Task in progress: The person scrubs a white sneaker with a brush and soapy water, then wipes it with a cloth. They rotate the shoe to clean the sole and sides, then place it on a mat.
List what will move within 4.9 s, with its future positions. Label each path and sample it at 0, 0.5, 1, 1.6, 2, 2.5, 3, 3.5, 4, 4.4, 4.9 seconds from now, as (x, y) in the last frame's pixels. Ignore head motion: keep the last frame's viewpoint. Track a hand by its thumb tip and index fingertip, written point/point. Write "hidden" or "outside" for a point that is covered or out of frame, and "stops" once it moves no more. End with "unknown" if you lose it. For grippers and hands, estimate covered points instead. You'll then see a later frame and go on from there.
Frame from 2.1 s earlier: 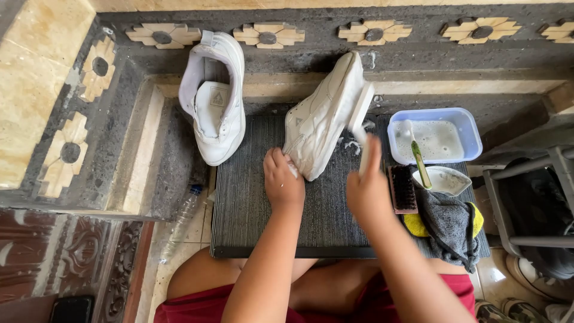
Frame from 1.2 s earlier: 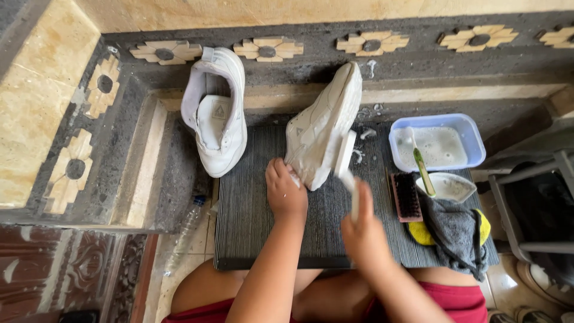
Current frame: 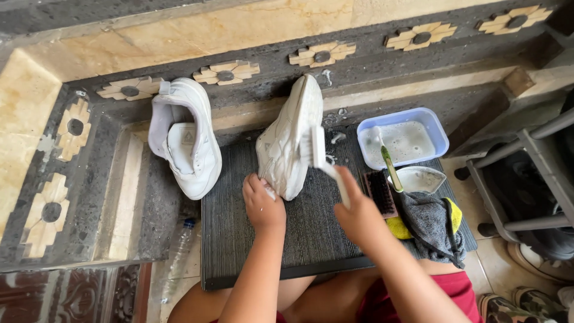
white soapy sneaker: (290, 137) (292, 140) (290, 136) (291, 135) (292, 136) (292, 135) (299, 134) (301, 134) (303, 136) (300, 139) (297, 147)
white long-handled scrub brush: (330, 169) (340, 98) (336, 127) (322, 174) (315, 180) (321, 161) (325, 151) (322, 190) (321, 211) (326, 175) (340, 134)
left hand: (266, 185)/(257, 177) (269, 188)/(259, 177) (267, 182)/(258, 174) (265, 179)/(257, 172) (264, 180)/(256, 174) (263, 179)/(257, 173) (269, 177)/(264, 172) (275, 184)/(258, 163) (279, 184)/(264, 166) (279, 193)/(264, 169) (280, 196)/(266, 176)
right hand: (339, 208)/(336, 169) (354, 133)/(351, 94) (345, 163)/(346, 129) (332, 209)/(334, 177) (321, 220)/(324, 185) (324, 198)/(331, 162) (325, 189)/(333, 155) (323, 227)/(330, 192) (323, 252)/(332, 213) (326, 212)/(336, 179) (342, 169)/(347, 136)

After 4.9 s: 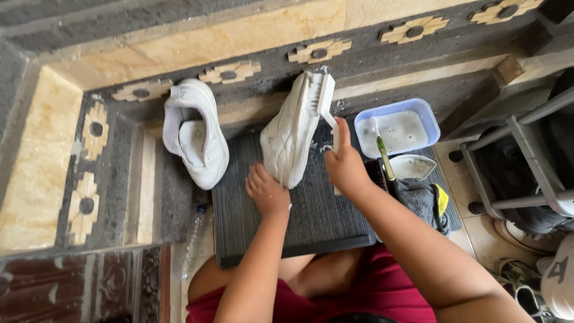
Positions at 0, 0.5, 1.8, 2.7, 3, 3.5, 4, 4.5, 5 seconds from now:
white soapy sneaker: (290, 132) (288, 134) (298, 140) (311, 143) (311, 143) (311, 143) (311, 143) (311, 143) (314, 151)
white long-handled scrub brush: (330, 119) (329, 110) (342, 183) (392, 150) (400, 158) stops
gray and yellow cloth: (423, 202) (423, 202) (423, 202) (423, 202) (423, 202) (401, 206) (424, 224) (415, 252) (428, 235)
left hand: (274, 182)/(260, 162) (274, 182)/(260, 163) (269, 183)/(275, 185) (353, 179)/(371, 177) (359, 197)/(380, 194) (368, 205)/(389, 193) (404, 203)/(412, 204) (367, 223)/(385, 225) (344, 182)/(322, 163)
right hand: (333, 154)/(338, 120) (337, 142)/(338, 110) (360, 212)/(354, 181) (392, 168)/(396, 149) (424, 172)/(407, 162) (396, 204)/(424, 186) (431, 232)/(445, 209) (417, 238)/(452, 231) (456, 197)/(449, 192)

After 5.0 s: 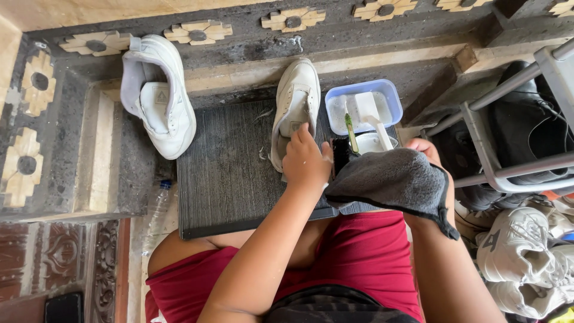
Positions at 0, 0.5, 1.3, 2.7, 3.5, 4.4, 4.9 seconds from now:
white soapy sneaker: (296, 112) (297, 137) (265, 142) (270, 140) (268, 138) (262, 131) (264, 130)
gray and yellow cloth: (395, 182) (373, 199) (312, 153) (311, 144) (301, 148) (291, 145) (287, 159)
left hand: (322, 145)/(303, 125) (278, 152)/(274, 151) (237, 170)/(241, 159) (249, 175)/(250, 175) (247, 173)/(247, 175) (241, 163)/(242, 164) (243, 163)/(243, 164)
right hand: (419, 156)/(414, 152) (440, 176)/(360, 163) (305, 129)/(315, 135) (311, 124)/(325, 131) (304, 142)/(317, 150) (303, 155)/(306, 166) (303, 167)/(306, 179)

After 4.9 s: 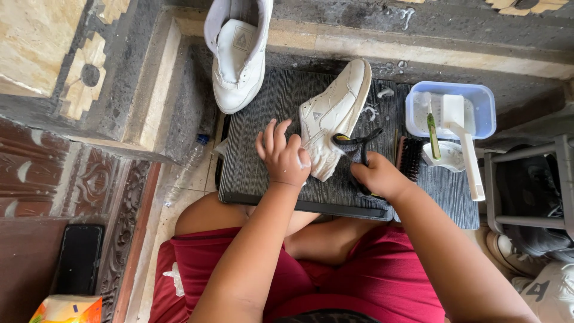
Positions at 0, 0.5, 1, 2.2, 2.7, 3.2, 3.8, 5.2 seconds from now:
white soapy sneaker: (334, 119) (335, 119) (340, 125) (349, 120) (342, 114) (346, 109) (346, 105) (317, 97)
gray and yellow cloth: (360, 158) (354, 190) (365, 160) (348, 182) (349, 191) (400, 164) (401, 174) (387, 177)
left hand: (299, 148)/(298, 149) (299, 151)/(299, 153) (307, 146)/(302, 150) (305, 139)/(304, 147) (297, 132)/(299, 143) (310, 100)/(322, 102) (313, 89)/(326, 91) (276, 100)/(283, 93)
right hand: (357, 168)/(359, 182) (347, 203)/(352, 211) (370, 148)/(378, 154) (343, 184)/(351, 192) (341, 205)/(343, 211) (390, 140)/(391, 152) (387, 168)/(398, 187) (380, 182)/(376, 192)

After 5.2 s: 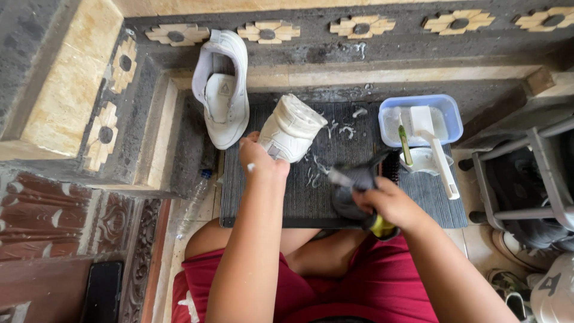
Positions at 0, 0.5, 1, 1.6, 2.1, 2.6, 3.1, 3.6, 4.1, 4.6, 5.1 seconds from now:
white soapy sneaker: (291, 129) (277, 146) (284, 160) (299, 176) (302, 166) (319, 154) (314, 154) (330, 147) (333, 143) (313, 151) (308, 148)
gray and yellow cloth: (363, 193) (341, 195) (345, 193) (335, 214) (329, 220) (309, 237) (347, 211) (353, 209) (351, 202) (365, 228) (358, 187)
left hand: (255, 137)/(260, 130) (272, 175)/(281, 169) (264, 182)/(272, 184) (270, 189)/(281, 192) (283, 177)/(297, 178) (296, 159)/(310, 158) (276, 168)/(292, 172) (304, 175)/(307, 174) (304, 173)/(306, 172) (280, 173)/(290, 172) (278, 163)/(287, 160)
right hand: (357, 198)/(356, 207) (353, 172)/(340, 176) (352, 158)/(342, 162) (336, 178)/(342, 193) (329, 197)/(335, 211) (305, 245)/(316, 253) (345, 207)/(348, 220) (340, 204)/(349, 219) (345, 195)/(356, 212) (373, 204)/(376, 221) (357, 159)/(347, 164)

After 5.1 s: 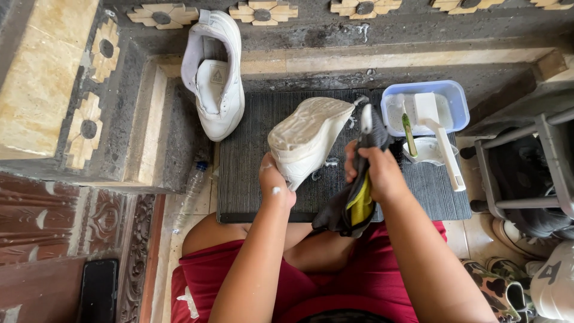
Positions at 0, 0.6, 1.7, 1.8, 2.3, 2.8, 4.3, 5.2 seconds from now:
white soapy sneaker: (308, 139) (310, 142) (336, 135) (331, 131) (312, 136) (318, 143) (320, 121) (326, 121)
gray and yellow cloth: (361, 179) (373, 196) (378, 193) (383, 188) (375, 181) (370, 185) (347, 173) (340, 193)
left hand: (277, 155)/(287, 152) (277, 156)/(287, 155) (308, 163)/(315, 167) (292, 154)/(298, 157) (264, 159)/(270, 155) (274, 160)/(281, 162) (271, 134)/(276, 139) (275, 135)/(281, 139)
right hand: (359, 151)/(349, 156) (380, 150)/(385, 155) (371, 170)/(377, 175) (377, 166)/(382, 174) (366, 141)/(364, 142) (360, 149)/(353, 150) (332, 155)/(337, 168) (325, 181)/(332, 196)

